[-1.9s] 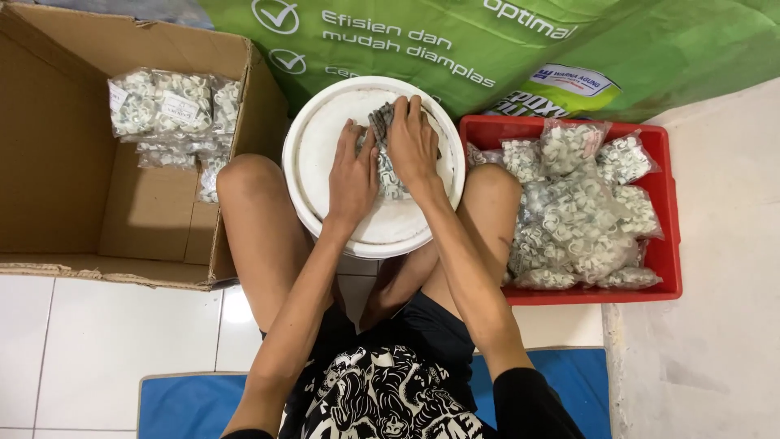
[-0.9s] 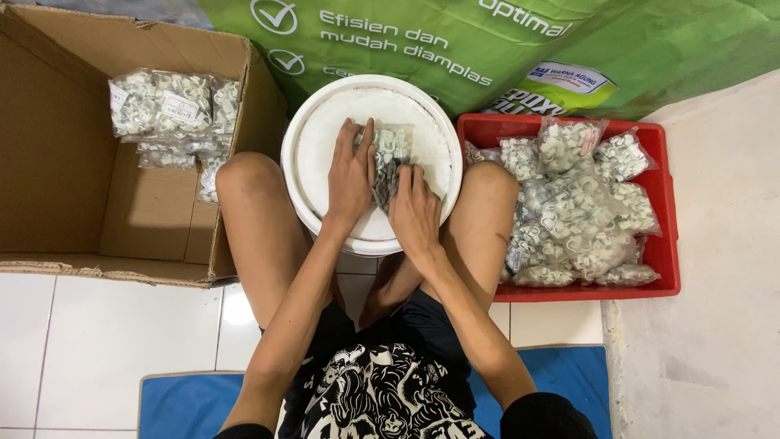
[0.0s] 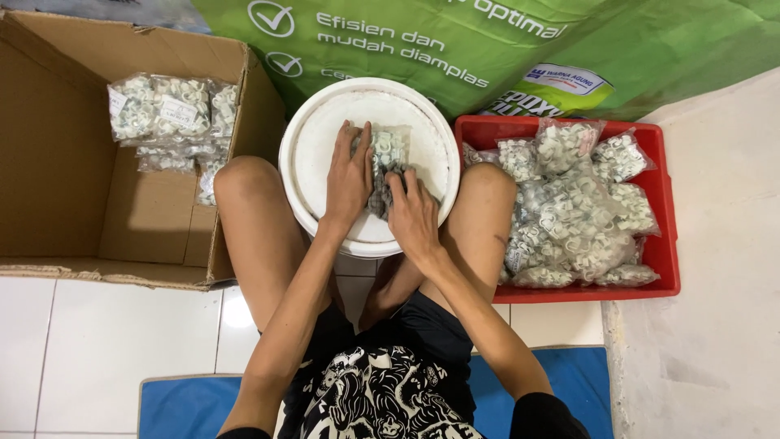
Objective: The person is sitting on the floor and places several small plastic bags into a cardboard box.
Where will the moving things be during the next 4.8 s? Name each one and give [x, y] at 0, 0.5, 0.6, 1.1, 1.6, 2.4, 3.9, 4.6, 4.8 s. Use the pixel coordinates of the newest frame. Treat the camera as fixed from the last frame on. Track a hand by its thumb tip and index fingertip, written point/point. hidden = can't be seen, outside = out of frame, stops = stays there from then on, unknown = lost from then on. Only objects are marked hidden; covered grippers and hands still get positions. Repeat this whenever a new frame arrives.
grey checked cloth: [389, 193] [388, 131] [386, 124] [386, 121] [386, 140] [392, 204] [385, 116] [387, 155] [387, 166]
right hand: [398, 204]/[388, 180] [395, 138]/[385, 119] [394, 129]/[385, 114] [391, 126]/[387, 105] [394, 158]/[387, 134] [398, 224]/[390, 204] [393, 118]/[393, 97] [393, 170]/[392, 151] [397, 183]/[392, 161]

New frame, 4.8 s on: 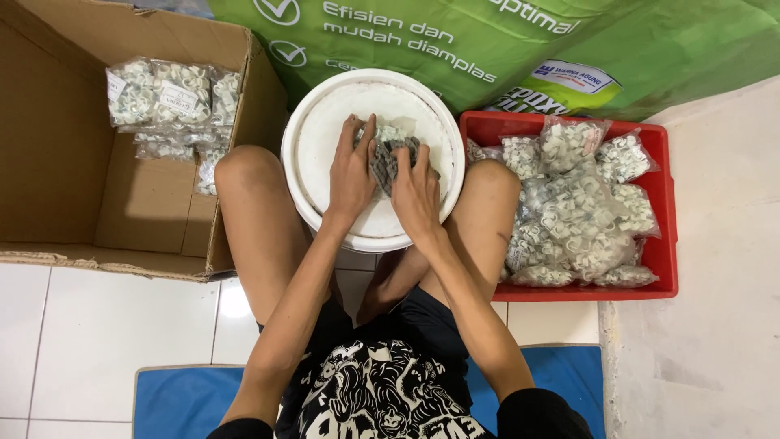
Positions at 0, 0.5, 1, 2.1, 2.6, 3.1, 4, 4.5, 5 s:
grey checked cloth: [391, 161] [394, 195] [393, 192] [385, 106] [391, 127] [394, 168] [395, 192] [389, 153] [385, 111]
small clear bag of white clips: [388, 146] [389, 151] [389, 151] [388, 161] [387, 163] [387, 147] [389, 152] [383, 150] [391, 162]
right hand: [401, 178]/[397, 156] [404, 205]/[400, 187] [399, 208]/[398, 186] [400, 107]/[396, 92] [398, 136]/[404, 118] [400, 182]/[408, 164] [400, 209]/[406, 185] [396, 168]/[396, 139] [389, 112]/[392, 99]

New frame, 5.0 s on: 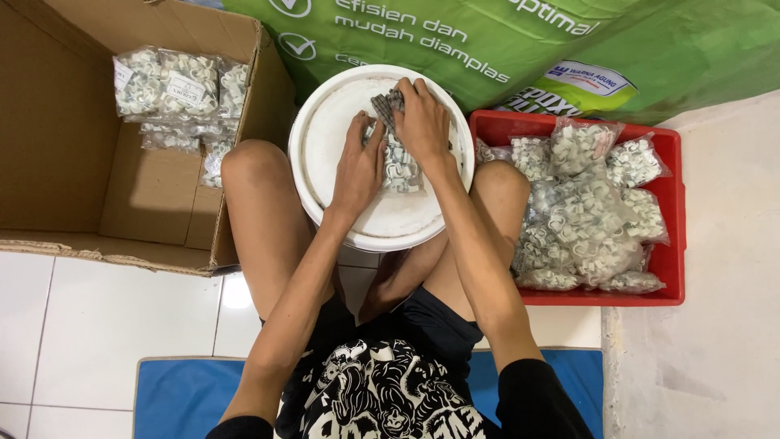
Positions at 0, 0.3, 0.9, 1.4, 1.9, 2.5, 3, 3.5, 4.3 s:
grey checked cloth: [394, 107] [392, 109] [394, 136] [401, 176] [400, 200] [399, 172] [397, 121] [396, 104] [406, 181]
small clear bag of white clips: [399, 160] [398, 161] [391, 163] [400, 144] [398, 151] [397, 143] [392, 158] [399, 156] [398, 146]
right hand: [398, 109]/[401, 95] [399, 113]/[400, 97] [402, 159]/[400, 131] [408, 201]/[403, 178] [411, 221]/[398, 201] [407, 192]/[399, 168] [406, 138]/[401, 112] [411, 104]/[401, 92] [411, 191]/[405, 184]

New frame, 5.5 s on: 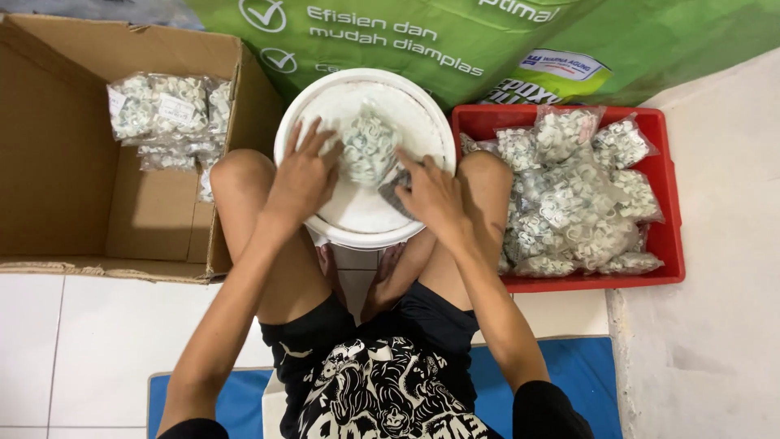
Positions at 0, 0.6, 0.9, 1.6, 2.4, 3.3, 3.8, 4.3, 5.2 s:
grey checked cloth: [400, 190] [412, 155] [372, 166] [367, 136] [362, 117] [377, 179] [379, 188] [373, 158] [375, 104]
small clear bag of white clips: [368, 148] [367, 151] [366, 140] [361, 158] [373, 163] [374, 149] [374, 148] [372, 139] [372, 158]
left hand: [338, 168]/[344, 147] [349, 197]/[351, 180] [334, 169]/[339, 128] [362, 161]/[350, 126] [365, 160]/[353, 130] [360, 158]/[356, 125] [371, 163]/[361, 126] [362, 169]/[359, 127] [372, 163]/[358, 127]
right hand: [399, 191]/[397, 159] [413, 148]/[432, 126] [368, 187]/[382, 151] [365, 139]/[362, 121] [359, 105]/[369, 108] [381, 200]/[373, 188] [387, 206]/[377, 185] [378, 164]/[373, 145] [381, 106]/[377, 91]

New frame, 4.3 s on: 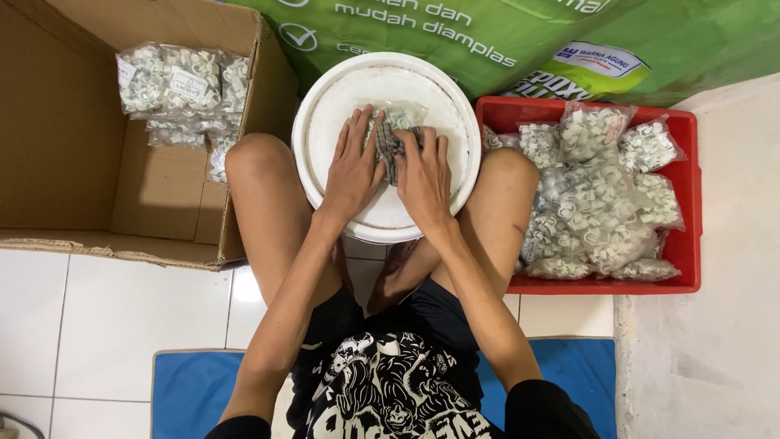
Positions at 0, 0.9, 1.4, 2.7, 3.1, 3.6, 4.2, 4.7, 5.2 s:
grey checked cloth: [396, 148] [401, 88] [400, 133] [401, 170] [398, 129] [408, 85] [414, 99] [417, 143] [403, 182]
small clear bag of white clips: [395, 127] [395, 147] [388, 141] [397, 132] [387, 142] [397, 145] [392, 143] [394, 138] [397, 137]
right hand: [400, 154]/[398, 134] [406, 92]/[404, 75] [409, 148]/[401, 127] [401, 181]/[404, 162] [401, 137]/[404, 120] [407, 83]/[416, 71] [413, 112]/[420, 94] [421, 154]/[426, 134] [408, 195]/[409, 174]

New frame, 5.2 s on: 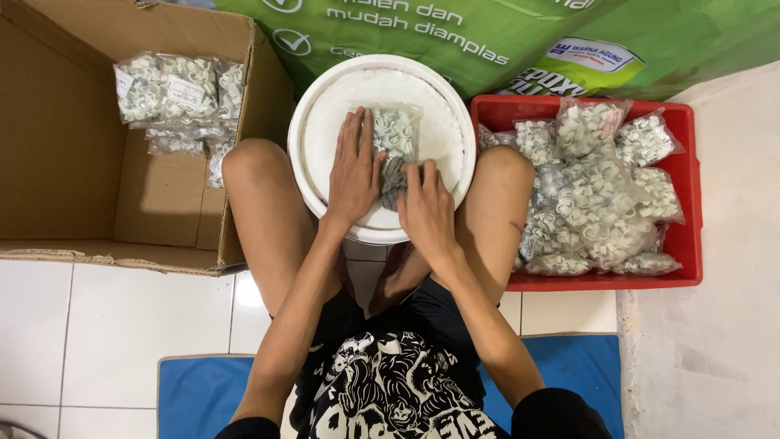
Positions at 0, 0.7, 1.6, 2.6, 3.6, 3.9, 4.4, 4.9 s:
grey checked cloth: [399, 182] [394, 145] [385, 91] [398, 174] [393, 133] [393, 99] [391, 93] [393, 110]
small clear bag of white clips: [391, 137] [386, 129] [389, 145] [392, 135] [383, 149] [391, 150] [391, 149] [385, 153]
right hand: [404, 194]/[404, 174] [399, 148]/[398, 132] [391, 90]/[384, 73] [401, 183]/[398, 162] [393, 132]/[394, 111] [392, 96]/[396, 79] [389, 90]/[395, 74] [397, 119]/[398, 98]

